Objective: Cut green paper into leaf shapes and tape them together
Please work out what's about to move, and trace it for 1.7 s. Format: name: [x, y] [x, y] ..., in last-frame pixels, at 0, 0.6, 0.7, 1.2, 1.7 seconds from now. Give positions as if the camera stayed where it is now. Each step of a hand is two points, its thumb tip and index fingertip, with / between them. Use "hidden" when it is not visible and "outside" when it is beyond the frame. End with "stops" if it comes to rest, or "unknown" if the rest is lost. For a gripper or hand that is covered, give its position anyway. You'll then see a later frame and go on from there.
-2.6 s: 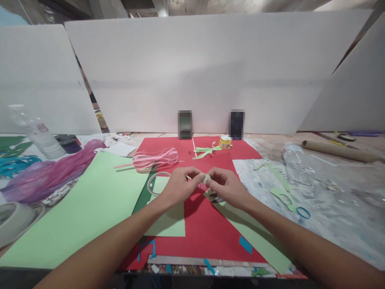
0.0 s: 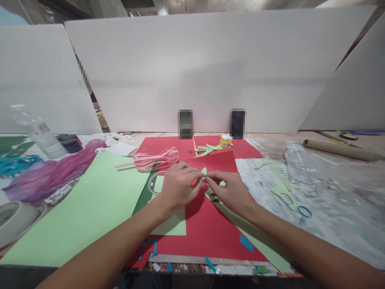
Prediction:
left hand: [202, 177]/[204, 176] [200, 176]/[204, 176] [200, 176]/[204, 176] [199, 175]/[202, 176] [195, 178]/[194, 181]
right hand: [208, 179]/[202, 181] [208, 179]/[203, 181] [208, 178]/[204, 182] [208, 177]/[204, 180] [212, 171]/[213, 176]

